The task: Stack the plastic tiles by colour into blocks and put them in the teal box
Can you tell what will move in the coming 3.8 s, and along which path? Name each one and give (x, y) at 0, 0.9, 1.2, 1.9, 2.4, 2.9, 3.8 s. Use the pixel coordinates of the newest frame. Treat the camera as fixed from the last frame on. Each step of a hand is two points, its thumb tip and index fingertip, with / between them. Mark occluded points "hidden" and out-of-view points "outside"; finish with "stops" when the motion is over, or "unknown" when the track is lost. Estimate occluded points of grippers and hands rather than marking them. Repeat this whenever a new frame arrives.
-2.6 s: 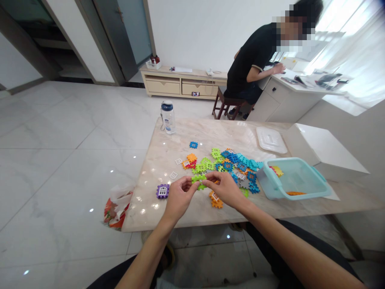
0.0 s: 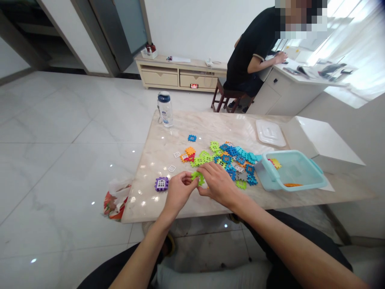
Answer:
stack of lime green tiles: (198, 178) (193, 189) stops
left hand: (200, 178)/(196, 178) (170, 165)/(172, 164) (172, 165)/(174, 164) (174, 167)/(176, 164) stops
right hand: (200, 184)/(196, 174) (194, 197)/(194, 186) (191, 194)/(191, 186) (192, 194)/(193, 189) (195, 192)/(195, 190) stops

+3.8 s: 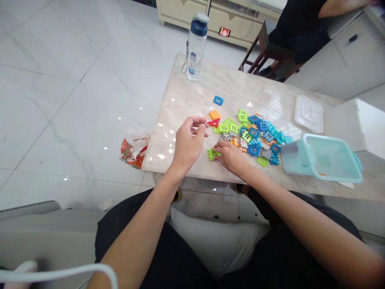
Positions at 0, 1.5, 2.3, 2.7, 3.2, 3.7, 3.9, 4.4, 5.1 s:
right hand: (213, 158)/(212, 155) (215, 159)/(212, 154) (216, 159)/(212, 153) (218, 159)/(215, 155) (217, 158)/(215, 152) (217, 158)/(215, 153) (217, 159)/(214, 153) (218, 159)/(215, 153) (218, 156)/(216, 140)

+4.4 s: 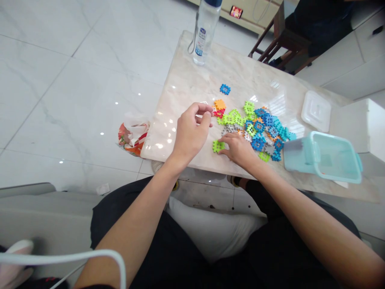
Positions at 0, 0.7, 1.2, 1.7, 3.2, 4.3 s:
lime green tile: hidden (231, 120) (231, 117) (257, 123) (222, 142) (220, 144)
left hand: (208, 115)/(212, 113) (208, 116)/(213, 115) (213, 121)/(215, 122) (240, 130)/(232, 135) (213, 117)/(211, 113) (213, 117)/(211, 113)
right hand: (219, 151)/(217, 144) (220, 147)/(219, 131) (230, 122)/(227, 122) (239, 143)/(232, 131) (216, 152)/(215, 138) (217, 152)/(216, 143)

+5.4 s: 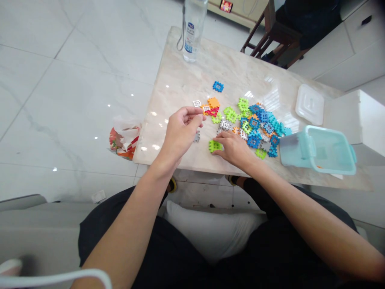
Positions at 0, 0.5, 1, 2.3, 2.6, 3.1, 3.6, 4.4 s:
lime green tile: (230, 115) (230, 115) (230, 115) (230, 115) (230, 115) (225, 112) (260, 123) (252, 125)
lime green tile: hidden hidden hidden hidden hidden hidden (248, 122) (239, 122)
left hand: (203, 118)/(204, 113) (203, 118)/(205, 113) (203, 119)/(205, 114) (206, 122)/(205, 120) (222, 127)/(219, 125) (222, 121)/(220, 119) (251, 128)/(238, 133) (247, 128)/(235, 136)
right hand: (213, 152)/(212, 143) (212, 152)/(213, 144) (213, 153)/(212, 145) (222, 130)/(224, 123) (239, 116)/(234, 112) (223, 116)/(227, 109) (263, 118)/(257, 121) (248, 126)/(252, 134)

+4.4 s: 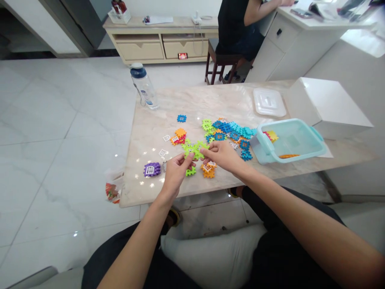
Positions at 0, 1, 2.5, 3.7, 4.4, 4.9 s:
lime green tile: (200, 149) (194, 169) (184, 171) hidden hidden hidden
lime green tile: (189, 150) (154, 150) (168, 157) (187, 168) (189, 169) (190, 169)
left hand: (195, 154)/(194, 161) (156, 149)/(159, 154) (168, 153)/(171, 161) (182, 161)/(184, 163) (170, 160)/(173, 158) (170, 160)/(172, 158)
right hand: (195, 152)/(204, 156) (195, 177)/(194, 165) (184, 177)/(180, 158) (190, 174)/(183, 163) (191, 178)/(186, 168) (193, 178)/(190, 169)

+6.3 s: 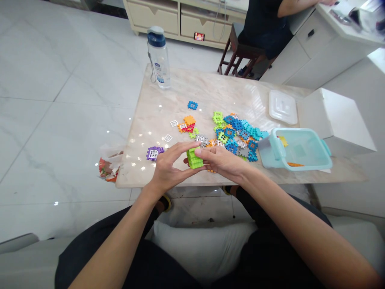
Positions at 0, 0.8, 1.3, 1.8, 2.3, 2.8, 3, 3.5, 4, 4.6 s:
stack of lime green tiles: (195, 157) (198, 166) (203, 149) (199, 159) (197, 159) (198, 160) (197, 161) (199, 151) (196, 156) (188, 159)
left hand: (205, 168)/(202, 146) (205, 173)/(204, 157) (206, 180)/(201, 145) (203, 164)/(206, 156) (203, 162)/(205, 157) (203, 164)/(206, 157) (203, 164)/(207, 157) (205, 153)/(206, 148) (198, 157)/(199, 153) (192, 160)/(193, 158)
right hand: (195, 153)/(190, 162) (192, 170)/(194, 173) (197, 164)/(195, 154) (200, 163)/(189, 149) (195, 167)/(189, 148) (195, 165)/(189, 152) (196, 165)/(190, 151) (192, 162)/(190, 141) (189, 165)/(184, 146) (181, 169)/(175, 151)

